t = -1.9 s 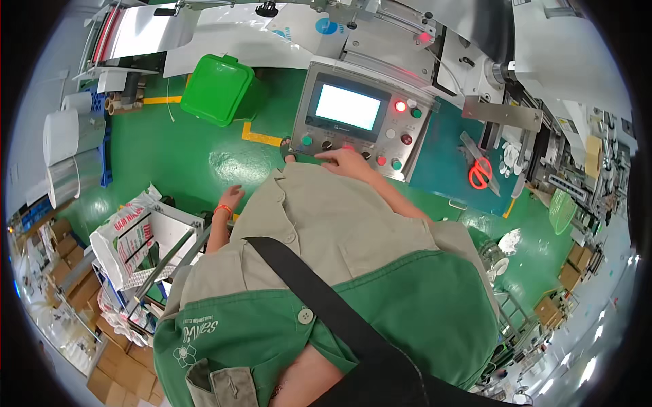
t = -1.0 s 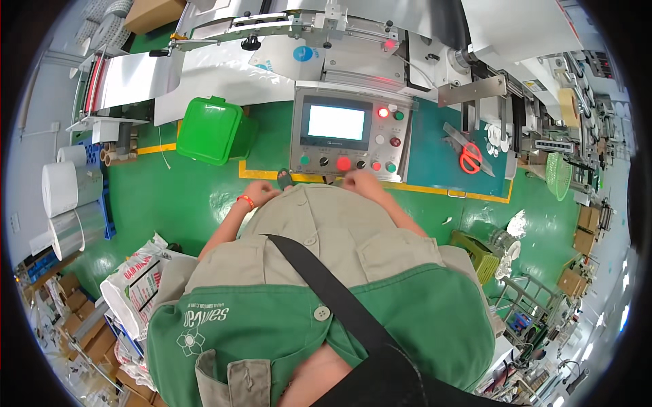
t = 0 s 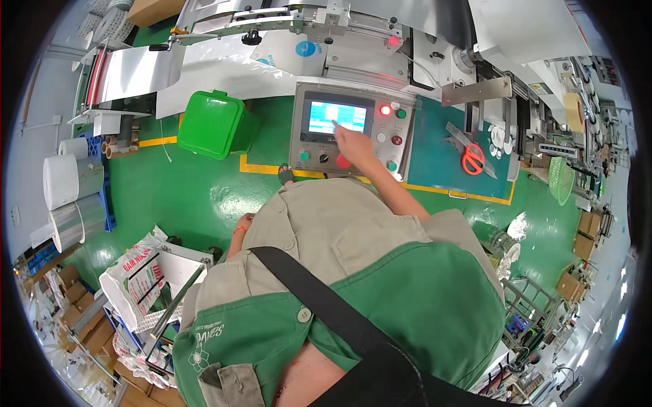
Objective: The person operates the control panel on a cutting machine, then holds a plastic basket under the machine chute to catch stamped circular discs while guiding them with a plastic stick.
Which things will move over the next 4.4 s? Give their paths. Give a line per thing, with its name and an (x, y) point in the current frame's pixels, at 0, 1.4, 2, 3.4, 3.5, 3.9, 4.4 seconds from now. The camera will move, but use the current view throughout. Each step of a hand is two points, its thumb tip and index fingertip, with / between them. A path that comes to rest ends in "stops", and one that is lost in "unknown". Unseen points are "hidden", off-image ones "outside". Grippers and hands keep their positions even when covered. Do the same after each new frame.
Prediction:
right hand: (337, 132)/(333, 122) (338, 141)/(333, 129) (343, 143)/(338, 129) outside outside (362, 9)/(363, 1) (389, 106)/(386, 97)

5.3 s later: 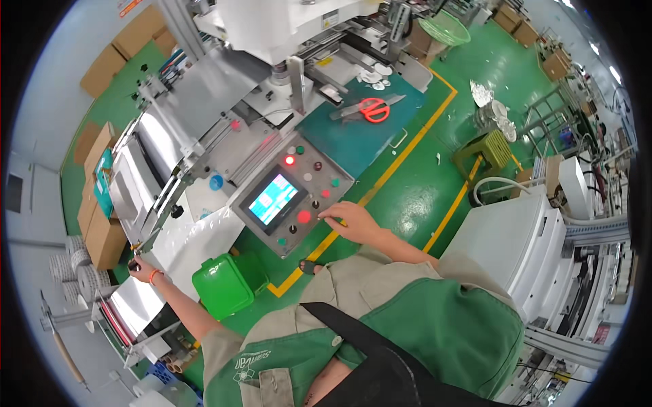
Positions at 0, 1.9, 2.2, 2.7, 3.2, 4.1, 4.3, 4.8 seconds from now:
long flat ruler: (366, 106) (471, 109) (470, 76) (462, 38) (450, 14) (445, 20) (444, 19) (451, 24)
left hand: (134, 254)/(132, 260) (381, 66)/(378, 71) (381, 71)/(378, 76) (368, 94)/(363, 98) (375, 96)/(368, 103) (395, 116)/(386, 109) (399, 116)/(385, 103) (396, 121)/(382, 106)
right hand: (330, 220)/(325, 216) (488, 122)/(486, 124) (485, 87)/(483, 89) (475, 49)/(472, 51) (459, 26)/(458, 28) (447, 23)/(444, 25) (448, 24)/(444, 26) (456, 30)/(454, 31)

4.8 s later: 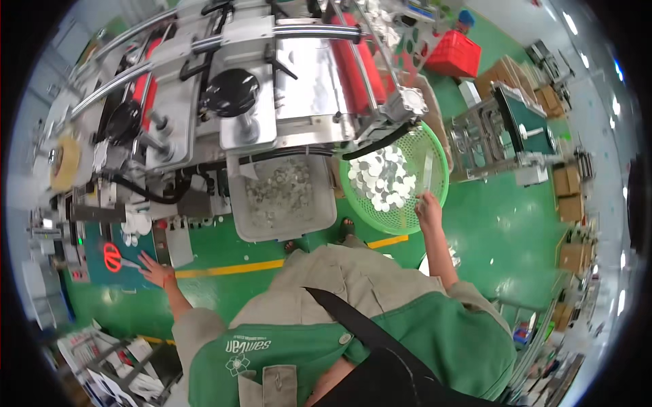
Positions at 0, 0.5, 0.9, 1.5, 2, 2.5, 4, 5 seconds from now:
long flat ruler: (427, 180) (438, 172) (389, 144) (387, 168) (386, 168) (383, 157) (397, 139) (383, 142)
round green plastic basket: (393, 176) (393, 176) (397, 173) (398, 173) (397, 171) (407, 156) (400, 158) (408, 159)
left hand: (163, 266)/(143, 248) (281, 233)/(265, 230) (336, 205)/(329, 204) (336, 204)/(328, 198) (337, 200)/(330, 194) (353, 195)/(341, 186) (355, 198)/(353, 198) (354, 198)/(351, 198)
right hand: (426, 194)/(424, 193) (437, 186)/(438, 175) (397, 180)/(397, 158) (396, 201)/(395, 180) (397, 201)/(395, 182) (396, 194)/(393, 174) (403, 178)/(402, 156) (391, 180)/(391, 159)

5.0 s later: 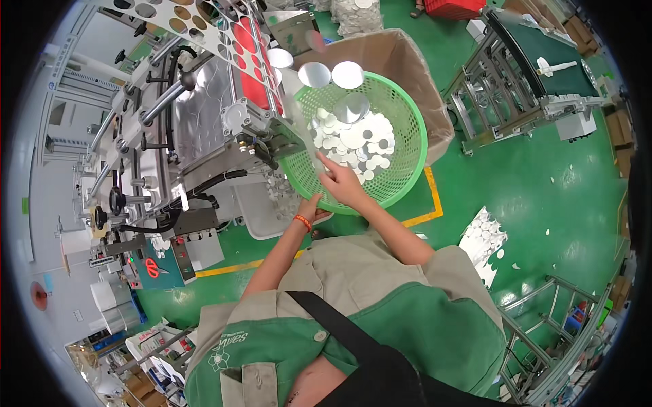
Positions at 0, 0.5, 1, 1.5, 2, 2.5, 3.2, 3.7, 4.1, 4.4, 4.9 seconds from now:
long flat ruler: (306, 137) (317, 147) (322, 148) (327, 147) (347, 149) (393, 136) (305, 132) (305, 131) (322, 152) (309, 141) (313, 145)
right hand: (326, 176)/(323, 152) (332, 181)/(329, 159) (337, 181)/(335, 159) (339, 182)/(338, 158) (356, 192)/(357, 169) (384, 176)/(396, 154) (320, 170)/(321, 142) (322, 178)/(321, 146) (333, 184)/(331, 160) (325, 178)/(322, 153) (326, 180)/(324, 155)

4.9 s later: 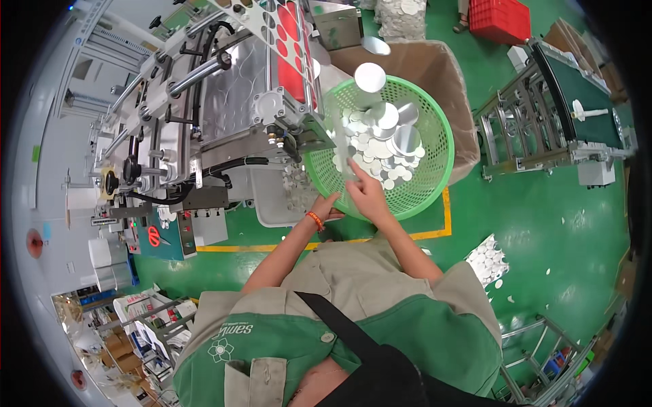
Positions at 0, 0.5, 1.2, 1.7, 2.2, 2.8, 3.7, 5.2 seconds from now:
long flat ruler: (340, 146) (344, 147) (334, 131) (331, 130) (338, 141) (341, 132) (345, 137) (342, 122)
right hand: (348, 184)/(350, 158) (352, 183)/(355, 158) (347, 177)/(349, 150) (344, 177)/(347, 151) (345, 179)/(348, 155) (349, 176)/(352, 149) (351, 179)/(354, 154) (350, 169)/(355, 140)

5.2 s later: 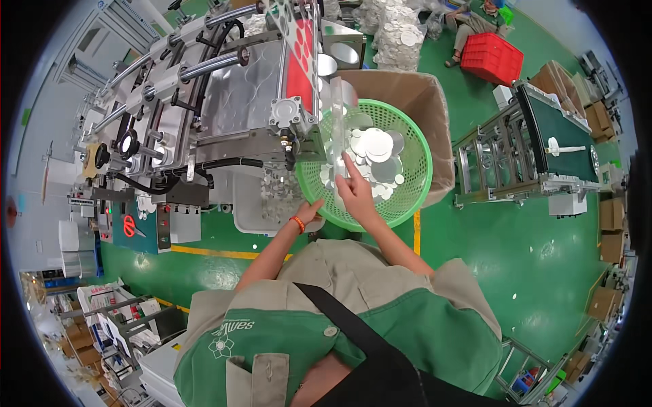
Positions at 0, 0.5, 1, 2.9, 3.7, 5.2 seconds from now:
long flat ruler: (338, 137) (333, 137) (328, 144) (334, 158) (332, 155) (342, 140)

